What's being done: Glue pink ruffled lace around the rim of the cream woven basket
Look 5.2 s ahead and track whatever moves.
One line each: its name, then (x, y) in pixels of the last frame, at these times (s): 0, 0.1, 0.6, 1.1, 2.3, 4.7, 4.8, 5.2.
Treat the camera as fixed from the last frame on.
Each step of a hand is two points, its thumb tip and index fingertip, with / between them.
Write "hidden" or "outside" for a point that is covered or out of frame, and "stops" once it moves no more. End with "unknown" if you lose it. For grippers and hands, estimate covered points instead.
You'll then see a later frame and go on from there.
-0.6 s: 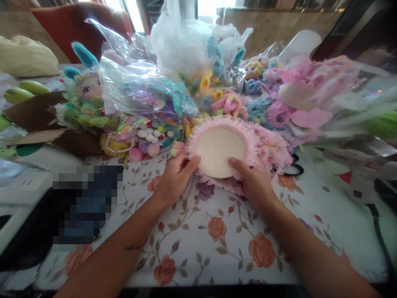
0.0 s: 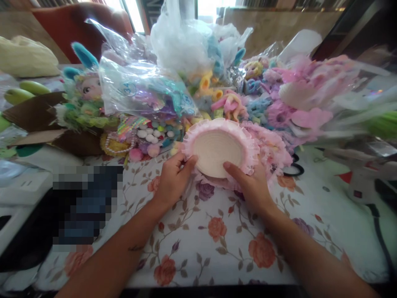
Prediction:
cream woven basket: (218, 153) (223, 150) (216, 158) (217, 158) (224, 155) (202, 136) stops
pink ruffled lace: (223, 184) (226, 182) (221, 190) (221, 191) (225, 193) (231, 195) (229, 194) (209, 196)
white hot glue gun: (366, 169) (366, 169) (366, 169) (366, 169) (366, 169) outside outside (251, 186)
left hand: (197, 156)/(191, 167) (197, 155)/(195, 160) (193, 157)/(183, 169) (195, 154)/(187, 161) (210, 170)/(210, 163) (198, 153)/(187, 163) (198, 153)/(187, 162) (199, 156)/(190, 160)
right hand: (226, 161)/(234, 144) (232, 157)/(237, 142) (224, 161)/(224, 148) (228, 159)/(227, 150) (239, 152)/(238, 147) (360, 187)/(359, 201) (335, 189)/(329, 193) (235, 201)/(230, 198)

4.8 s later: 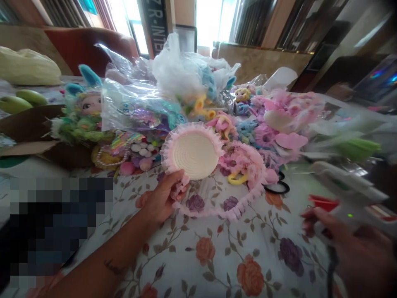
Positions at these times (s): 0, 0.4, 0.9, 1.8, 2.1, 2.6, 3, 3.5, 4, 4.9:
pink ruffled lace: (217, 213) (198, 215) (199, 213) (199, 212) (198, 212) (198, 212) (198, 210) stops
white hot glue gun: (354, 197) (234, 206) (230, 207) (230, 208) (233, 208) (229, 209) (234, 207) (233, 207) (235, 206) (236, 206)
right hand: (314, 208)/(310, 212) (223, 220)/(219, 216) (221, 218)/(220, 231) (221, 221)/(230, 248) (224, 220)/(227, 240) (221, 221)/(229, 248) (225, 220)/(231, 242) (224, 220)/(232, 247) (226, 217)/(230, 239) (227, 218)/(235, 242)

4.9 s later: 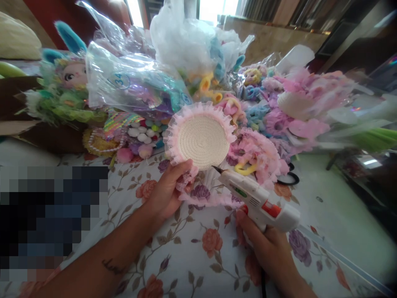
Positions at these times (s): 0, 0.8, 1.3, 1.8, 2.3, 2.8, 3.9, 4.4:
pink ruffled lace: (210, 201) (210, 201) (210, 201) (211, 201) (211, 201) (212, 202) (214, 199) (226, 201)
white hot glue gun: (259, 201) (266, 200) (266, 200) (265, 199) (271, 199) (273, 199) (270, 198) (372, 186)
right hand: (237, 210)/(244, 235) (242, 209)/(246, 239) (241, 208)/(246, 234) (240, 209)/(245, 234) (244, 207)/(246, 237) (244, 206)/(246, 235) (243, 207)/(236, 207) (341, 192)/(339, 197)

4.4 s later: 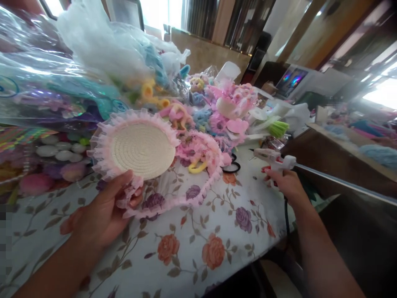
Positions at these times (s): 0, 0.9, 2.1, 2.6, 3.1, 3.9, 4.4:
cream woven basket: (140, 151) (142, 148) hidden (140, 155) (143, 156) (147, 158) (150, 158)
pink ruffled lace: (177, 203) (164, 210) (158, 191) (162, 192) (157, 191) stops
white hot glue gun: (276, 161) (265, 160) stops
right hand: (264, 170)/(264, 174) (188, 198)/(191, 202) (167, 195)/(168, 198) (157, 197)/(165, 188) (162, 190)/(165, 195) (165, 186)/(170, 190) (166, 185)/(172, 190)

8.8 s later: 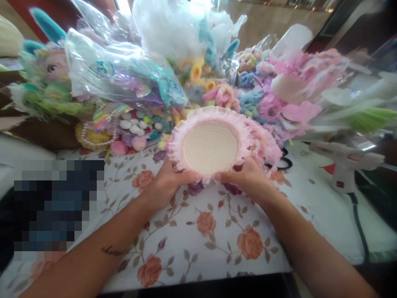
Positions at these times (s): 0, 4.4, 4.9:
pink ruffled lace: (207, 178) (207, 168) (206, 169)
left hand: (204, 173)/(203, 160) (203, 159)/(201, 169) (204, 160)/(203, 169)

